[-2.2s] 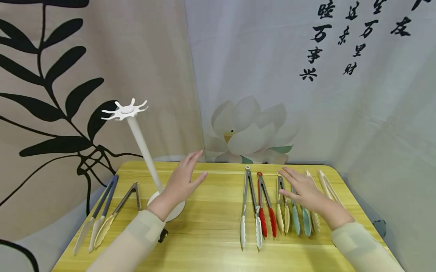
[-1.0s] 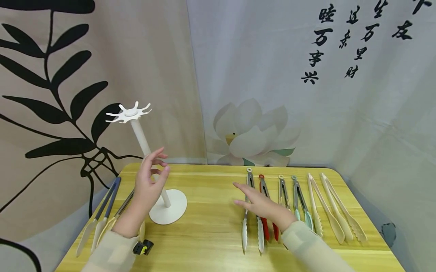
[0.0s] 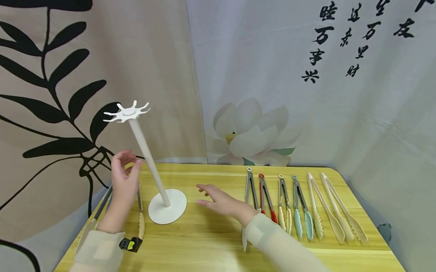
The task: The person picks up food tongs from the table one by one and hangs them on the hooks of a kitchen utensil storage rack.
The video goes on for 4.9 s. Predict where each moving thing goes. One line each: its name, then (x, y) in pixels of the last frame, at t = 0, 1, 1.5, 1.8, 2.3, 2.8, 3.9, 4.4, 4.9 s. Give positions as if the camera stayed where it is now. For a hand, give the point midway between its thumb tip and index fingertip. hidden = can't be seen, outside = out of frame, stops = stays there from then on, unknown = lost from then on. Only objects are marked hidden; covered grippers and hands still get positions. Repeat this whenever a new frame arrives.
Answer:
white utensil rack with hooks: (151, 162) (151, 162) (151, 162) (151, 161) (150, 161) (151, 161) (161, 161) (166, 161) (173, 160)
left hand: (131, 155) (132, 146) (135, 144) (138, 145) (139, 145) (139, 145) (150, 144) (156, 144) (164, 144)
right hand: (193, 193) (160, 170) (152, 168) (150, 170) (150, 171) (150, 171) (159, 169) (164, 169) (171, 168)

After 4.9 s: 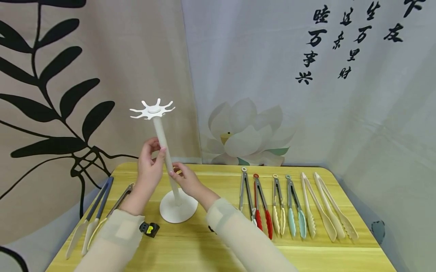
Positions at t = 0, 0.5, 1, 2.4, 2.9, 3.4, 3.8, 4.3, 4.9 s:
white utensil rack with hooks: (168, 160) (175, 160) (182, 160) (200, 160) (204, 160) (210, 161) (214, 161) (218, 162) (222, 162)
left hand: (159, 143) (166, 143) (174, 143) (194, 143) (198, 144) (204, 144) (209, 143) (214, 144) (218, 144)
right hand: (166, 168) (172, 168) (179, 167) (195, 167) (200, 168) (206, 168) (209, 167) (213, 168) (217, 168)

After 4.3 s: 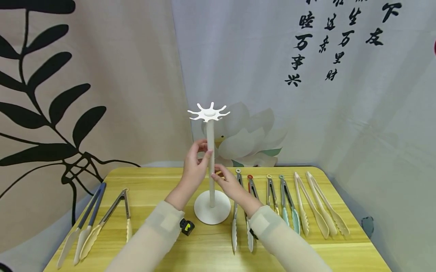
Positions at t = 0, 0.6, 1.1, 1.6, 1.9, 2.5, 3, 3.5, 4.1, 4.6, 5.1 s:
large steel tongs with cream-yellow tips: (114, 218) (114, 218) (114, 218) (114, 218) (114, 218) (114, 218) (114, 218) (114, 218) (119, 212) (122, 212) (126, 207)
left hand: (207, 145) (211, 146) (207, 147) (179, 176) (161, 190) (137, 206) (132, 213) unknown
right hand: (207, 170) (211, 170) (210, 171) (226, 152) (228, 130) (207, 110) (204, 113) (205, 116) stops

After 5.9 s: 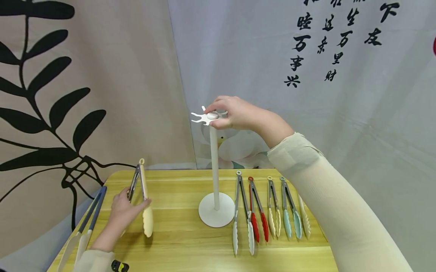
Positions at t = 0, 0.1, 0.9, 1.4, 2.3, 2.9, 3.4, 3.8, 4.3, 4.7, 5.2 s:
large steel tongs with cream-yellow tips: (138, 196) (139, 195) (152, 186) (162, 178) (174, 165) (179, 161) (182, 161) (185, 161) (188, 161) stops
left hand: (135, 192) (137, 191) (149, 183) (160, 177) (172, 165) (176, 162) (179, 161) (181, 160) unknown

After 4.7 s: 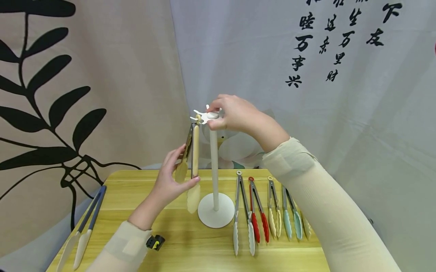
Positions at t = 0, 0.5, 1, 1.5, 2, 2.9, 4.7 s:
large steel tongs with cream-yellow tips: (191, 162) (192, 161) (195, 159) (196, 159) (204, 156) stops
left hand: (188, 161) (189, 162) (193, 161) (193, 161) (193, 162) (166, 171) (102, 216)

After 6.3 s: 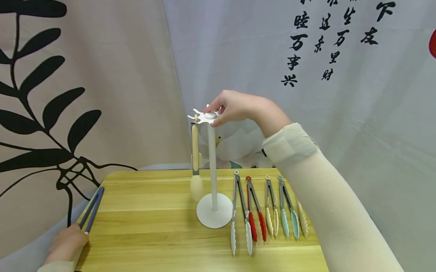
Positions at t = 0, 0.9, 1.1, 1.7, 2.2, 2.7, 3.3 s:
blue tongs with pale grey tips: (81, 228) (85, 227) (87, 224) (106, 199) (119, 183) (126, 176) (137, 167)
left hand: (79, 237) (80, 235) (83, 231) (101, 202) (114, 189) (122, 182) (134, 176)

